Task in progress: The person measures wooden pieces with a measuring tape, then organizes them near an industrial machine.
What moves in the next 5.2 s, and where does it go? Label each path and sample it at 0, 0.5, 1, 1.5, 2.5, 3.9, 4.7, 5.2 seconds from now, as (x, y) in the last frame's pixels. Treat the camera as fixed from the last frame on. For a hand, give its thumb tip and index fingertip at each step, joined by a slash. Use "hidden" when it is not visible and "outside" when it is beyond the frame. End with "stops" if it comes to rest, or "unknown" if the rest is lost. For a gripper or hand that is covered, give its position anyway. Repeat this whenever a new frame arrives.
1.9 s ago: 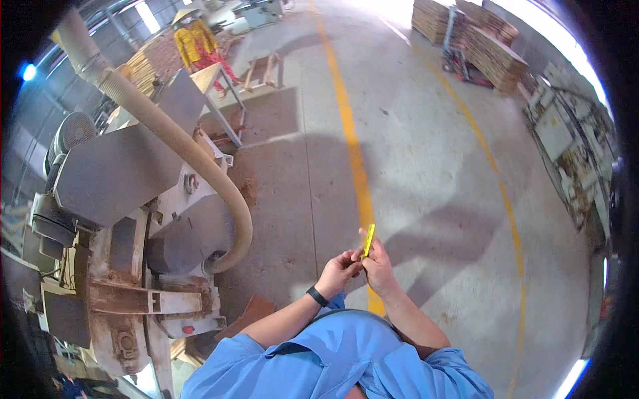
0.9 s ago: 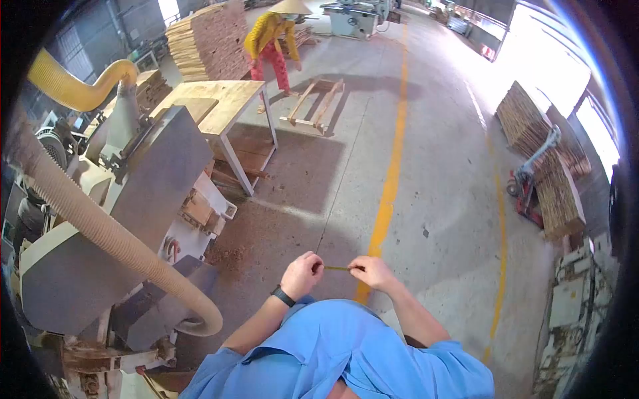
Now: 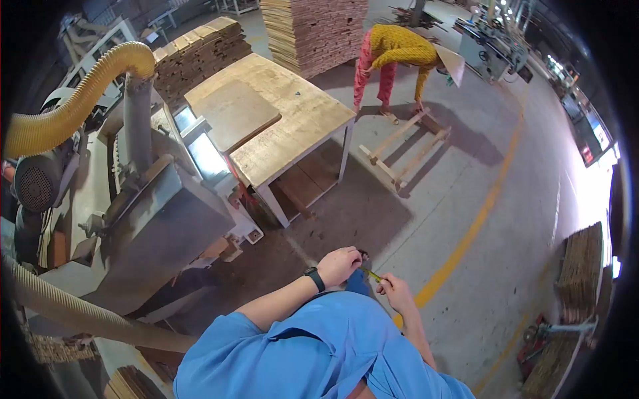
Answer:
yellow measuring tape strip: (373, 275) (381, 160) (359, 143) (354, 131) (284, 73) (344, 122) (336, 113) (319, 110)
long planed wooden piece: hidden (199, 127) (199, 127) (209, 122) (250, 115) (289, 91) (305, 110) (313, 119)
small blue scrap: hidden (297, 92) (297, 92) (297, 92) (285, 70) hidden (277, 51) hidden
left hand: (358, 264)/(358, 263) (348, 165)/(347, 165) (240, 122)/(237, 117) (207, 128)/(201, 118) (243, 119)/(243, 105) (284, 81)/(283, 86) (300, 104)/(297, 106) (315, 119)/(306, 118)
right hand: (384, 282)/(380, 280) (398, 159)/(396, 161) (370, 137)/(371, 141) (366, 126)/(367, 129) (293, 73)/(293, 73) (350, 123)/(348, 126) (342, 115)/(341, 117) (326, 113)/(324, 116)

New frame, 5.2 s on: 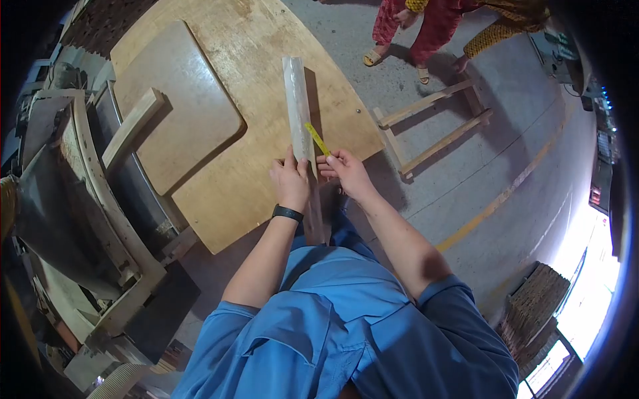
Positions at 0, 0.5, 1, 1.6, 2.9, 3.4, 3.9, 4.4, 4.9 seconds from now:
yellow measuring tape strip: (318, 141) (310, 155) (304, 153) stops
left hand: (306, 162)/(290, 148) (320, 185)/(293, 165) (293, 158)/(290, 157) (286, 155)/(291, 157) stops

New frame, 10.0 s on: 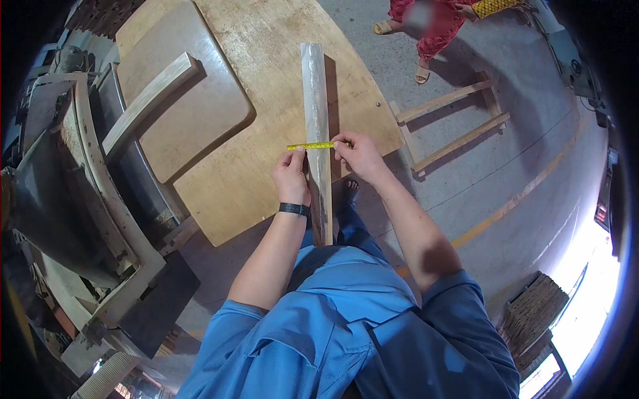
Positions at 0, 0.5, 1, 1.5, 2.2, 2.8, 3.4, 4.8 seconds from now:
yellow measuring tape strip: (312, 147) (312, 146) (312, 146) (313, 145) (313, 145) (334, 200) (278, 332) (179, 343)
long planed wooden piece: (318, 143) (323, 143) (322, 144) (324, 143) (322, 146) (305, 169) (284, 227) hidden
left hand: (298, 147)/(303, 151) (299, 148)/(302, 151) (299, 148)/(303, 151) (300, 148)/(304, 150) (299, 148)/(303, 151) (302, 212)/(293, 203) (301, 335)/(297, 332) (175, 396)/(178, 392)
right hand: (335, 145)/(332, 146) (335, 145)/(332, 146) (336, 146)/(332, 147) (337, 146)/(333, 148) (336, 145)/(332, 146) (357, 200)/(352, 199) (279, 324)/(278, 318) (175, 343)/(175, 339)

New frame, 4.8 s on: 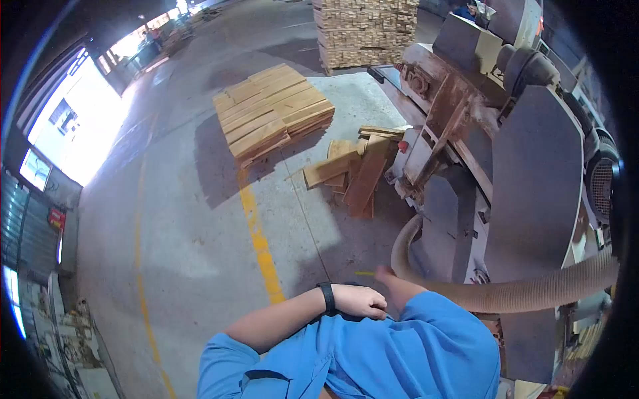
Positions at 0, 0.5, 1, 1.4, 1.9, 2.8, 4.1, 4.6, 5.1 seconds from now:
yellow measuring tape strip: (365, 273) (344, 166) (323, 90) (311, 53) (317, 43) (383, 27) hidden hidden hidden
left hand: (383, 318)/(377, 317) (322, 124)/(322, 130) (306, 81)/(306, 82) (308, 53)/(308, 55) (315, 43)/(314, 45) (378, 27)/(378, 28) (456, 46)/(458, 47) (466, 51)/(468, 52) (468, 52)/(470, 53)
right hand: (374, 270)/(374, 268) (373, 217)/(373, 220) (311, 77)/(312, 78) (314, 52)/(315, 53) (322, 42)/(322, 43) (388, 25)/(387, 26) (525, 25)/(527, 26) (537, 36)/(539, 37) (536, 35)/(537, 35)

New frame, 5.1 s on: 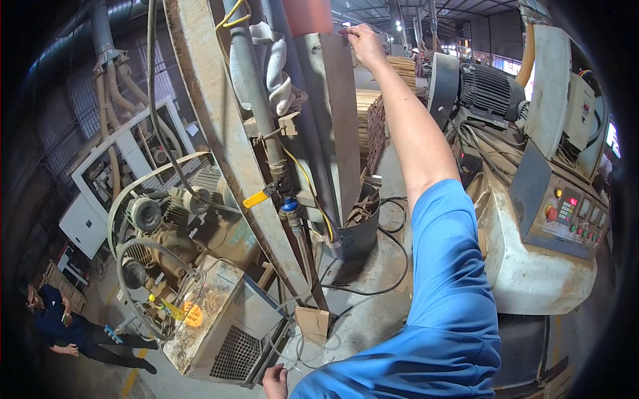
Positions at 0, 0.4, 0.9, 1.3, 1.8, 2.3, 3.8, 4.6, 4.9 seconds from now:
left hand: (285, 372)/(282, 367) (290, 369)/(289, 364) (322, 381)/(325, 377) outside outside unknown
right hand: (347, 34)/(341, 30) (375, 68)/(376, 59) (404, 397)/(407, 395) outside unknown

